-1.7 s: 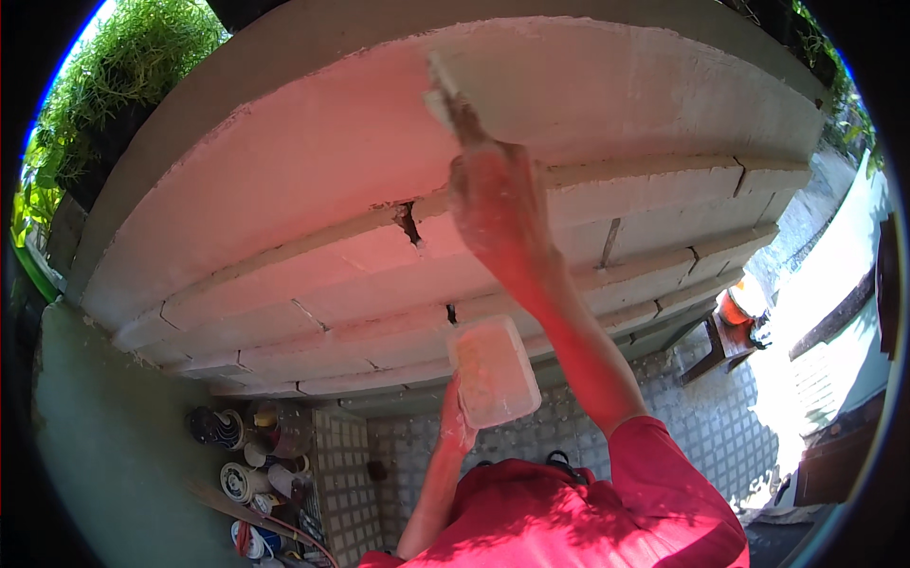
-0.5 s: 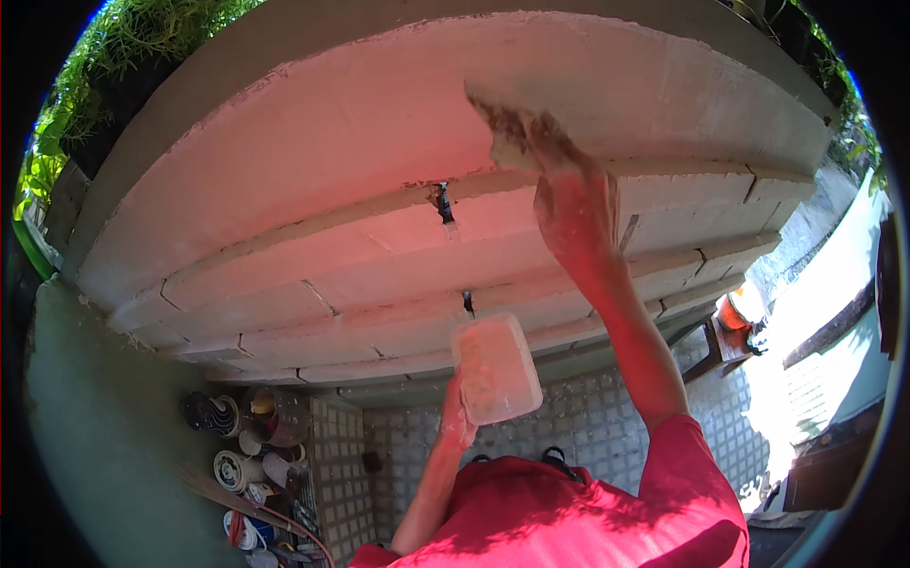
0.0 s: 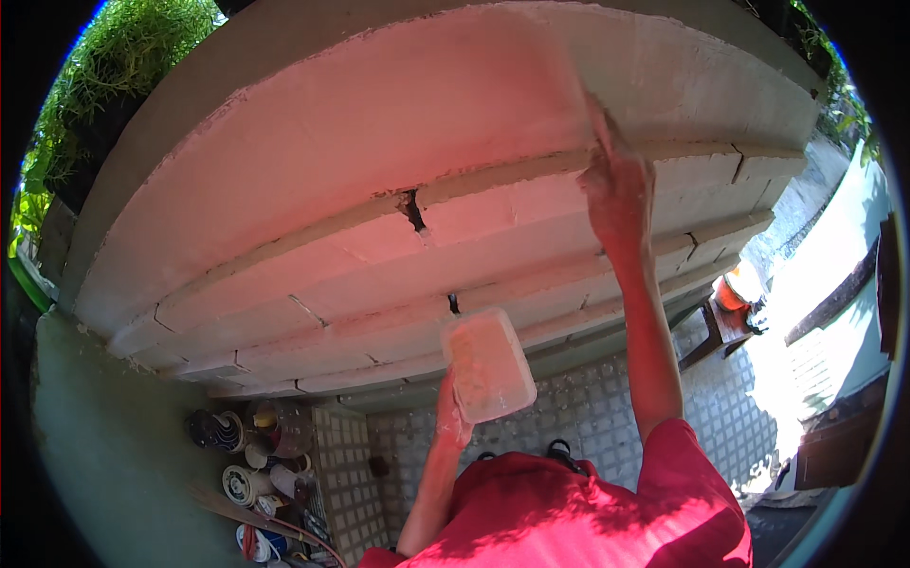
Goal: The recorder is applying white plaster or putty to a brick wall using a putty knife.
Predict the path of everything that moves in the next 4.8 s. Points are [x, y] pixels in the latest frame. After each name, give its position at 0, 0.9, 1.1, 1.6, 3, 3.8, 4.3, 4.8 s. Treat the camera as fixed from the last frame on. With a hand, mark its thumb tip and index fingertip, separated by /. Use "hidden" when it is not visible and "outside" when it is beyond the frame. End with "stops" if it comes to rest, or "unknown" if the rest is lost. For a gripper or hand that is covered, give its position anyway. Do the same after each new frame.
plaster-stained putty knife: [597, 125] [451, 85] [456, 92] [428, 137] [593, 246] [615, 345] [627, 350] [651, 331]
rectangular plastic tub of plaster: [488, 366] [508, 361] [511, 359] [510, 361] [544, 337] [601, 354] [616, 355] [622, 347]
left hand: [450, 368]/[470, 356] [470, 362]/[489, 352] [469, 361]/[489, 351] [469, 361]/[488, 349] [507, 341]/[519, 330] [575, 351]/[581, 340] [590, 356]/[593, 349] [594, 346]/[601, 340]
right hand: [593, 158]/[586, 110] [464, 153]/[466, 128] [486, 151]/[480, 101] [456, 181]/[452, 136] [601, 279]/[589, 275] [628, 341]/[622, 319] [638, 344]/[629, 326] [665, 330]/[661, 308]

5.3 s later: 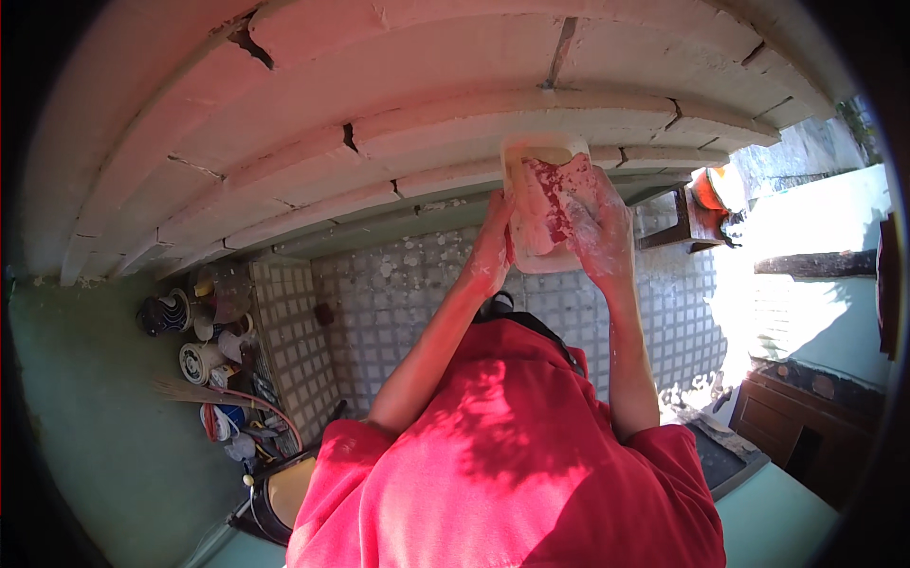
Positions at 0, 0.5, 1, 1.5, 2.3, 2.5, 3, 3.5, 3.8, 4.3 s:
plaster-stained putty knife: [557, 202] [539, 215] [611, 199] [644, 177] [646, 142] [655, 137] [693, 79] hidden hidden hidden
rectangular plastic tub of plaster: [547, 203] [532, 214] [584, 204] [608, 186] [586, 154] [588, 143] [606, 119] [586, 133] [566, 142] [557, 153]
left hand: [504, 191]/[522, 188] [496, 204]/[513, 208] [546, 189]/[560, 184] [578, 170]/[589, 171] [548, 142]/[556, 138] [548, 129]/[555, 125] [558, 91]/[568, 92] [543, 116]/[556, 115] [522, 131]/[536, 127] [513, 147]/[526, 139]
right hand: [574, 203]/[574, 172] [549, 219]/[548, 191] [627, 202]/[627, 176] [659, 193]/[661, 174] [659, 159]/[664, 142] [666, 155]/[670, 136] [709, 106]/[713, 83] unknown

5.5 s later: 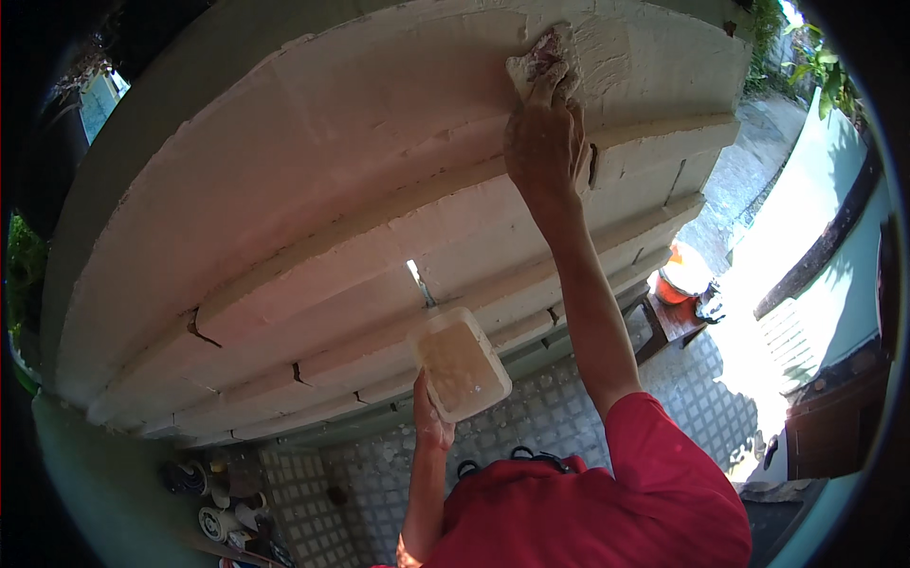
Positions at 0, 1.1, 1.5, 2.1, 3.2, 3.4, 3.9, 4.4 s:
plaster-stained putty knife: [546, 64] [424, 69] [494, 63] [431, 110] [277, 135] [328, 96] [357, 102] [375, 81]
rectangular plastic tub of plaster: [461, 365] [463, 380] [462, 387] [441, 394] [427, 411] [425, 412] [421, 419] [416, 420]
left hand: [420, 372]/[438, 357] [420, 389]/[437, 374] [417, 396]/[436, 381] [400, 405]/[420, 389] [387, 418]/[406, 402] [381, 422]/[403, 406] [379, 428]/[399, 412] [374, 428]/[393, 413]
right hand: [522, 105]/[552, 76] [417, 136]/[422, 127] [461, 127]/[472, 138] [424, 174]/[432, 141] [301, 186]/[304, 150] [320, 157]/[326, 125] [388, 118]/[402, 129] [381, 135]/[394, 129]

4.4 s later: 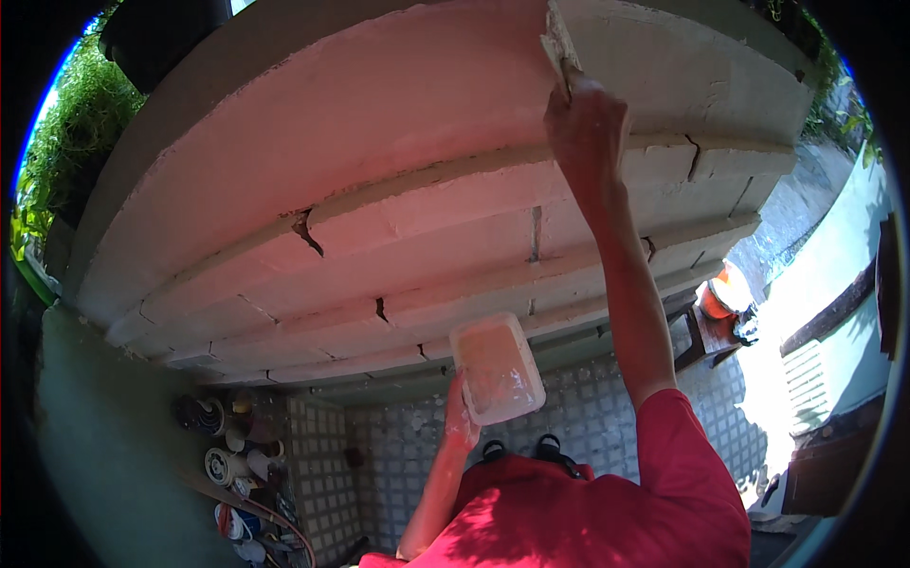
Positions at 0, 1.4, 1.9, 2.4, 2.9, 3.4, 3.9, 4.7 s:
plaster-stained putty knife: [559, 47] [551, 64] [483, 86] [612, 73] [579, 73] [521, 74] [513, 81] [398, 106]
right hand: [557, 89]/[563, 89] [532, 106]/[532, 73] [509, 114]/[510, 114] [591, 108]/[596, 117] [537, 127]/[533, 80] [568, 115]/[527, 72] [557, 125]/[524, 92] [428, 149]/[422, 119]

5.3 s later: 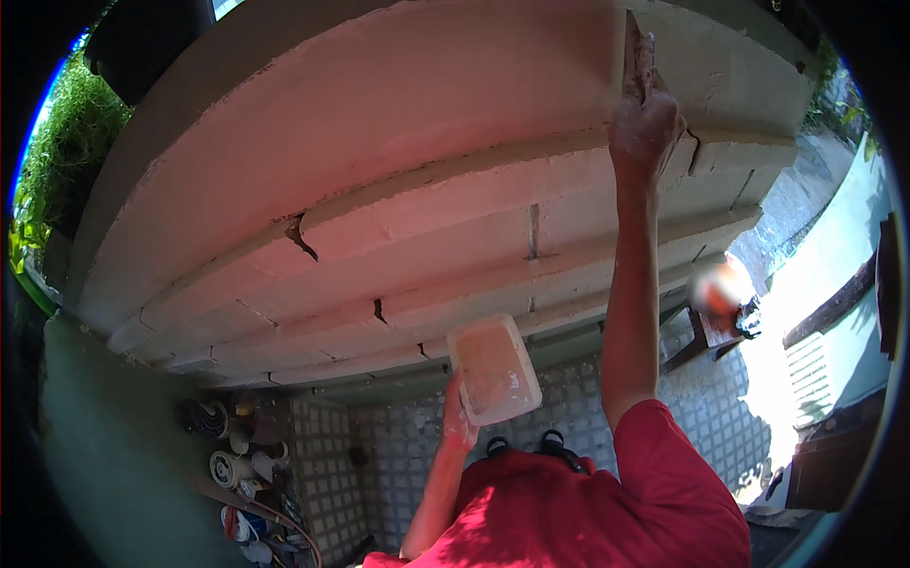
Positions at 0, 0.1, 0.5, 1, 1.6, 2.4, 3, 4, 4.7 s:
plaster-stained putty knife: [637, 60] [568, 50] [590, 52] [591, 52] [594, 44] [660, 60] [630, 57] [601, 57] [606, 87]
rectangular plastic tub of plaster: [493, 369] [495, 369] [491, 366] [513, 359] [545, 359] [545, 362] [529, 364] stops
left hand: [456, 373]/[472, 364] [454, 373]/[470, 363] [455, 369]/[472, 358] [474, 362]/[489, 350] [507, 364]/[521, 352] [510, 369]/[521, 357] [494, 370]/[505, 358] stops
right hand: [619, 100]/[618, 98] [561, 105]/[563, 86] [576, 92]/[573, 50] [601, 100]/[596, 72] [615, 83]/[599, 45] [657, 104]/[649, 94] [644, 86]/[650, 103] [612, 82]/[617, 98] [639, 114]/[622, 84]

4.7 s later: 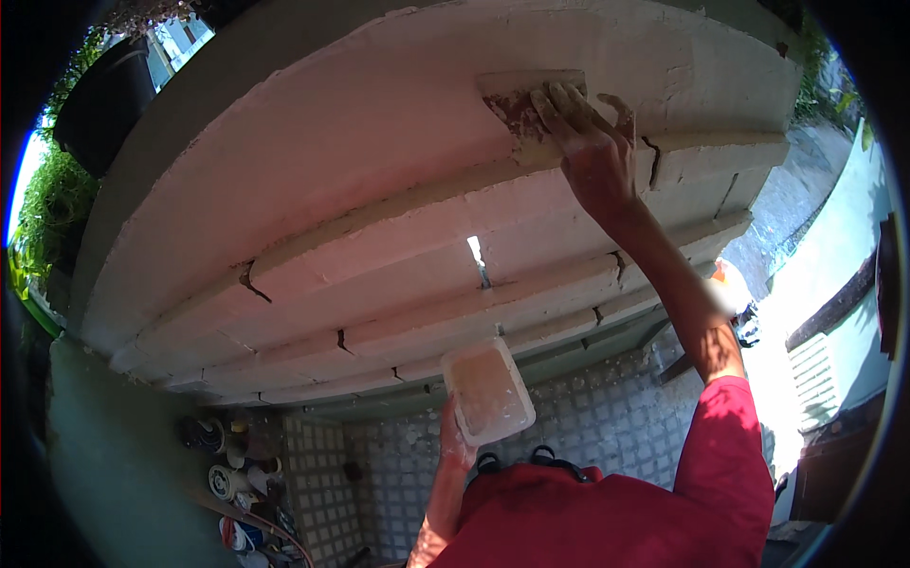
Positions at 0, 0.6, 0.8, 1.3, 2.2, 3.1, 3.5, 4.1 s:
plaster-stained putty knife: [530, 104] [532, 151] [518, 66] [544, 60] [482, 94] [518, 178] [516, 169] [504, 144]
rectangular plastic tub of plaster: [488, 390] [495, 385] [502, 382] [506, 382] [493, 390] [493, 398] [498, 401] [501, 407]
left hand: [449, 396]/[464, 384] [456, 390]/[472, 379] [462, 387]/[478, 375] [469, 386]/[484, 375] [456, 397]/[471, 384] [454, 409]/[469, 396] [460, 410]/[474, 398] [463, 412]/[480, 401]
right hand: [573, 128]/[547, 97] [568, 150]/[539, 121] [569, 116]/[532, 78] [589, 98]/[553, 64] [509, 139]/[492, 88] [552, 169]/[512, 152] [551, 171]/[510, 147] [549, 155]/[505, 129]

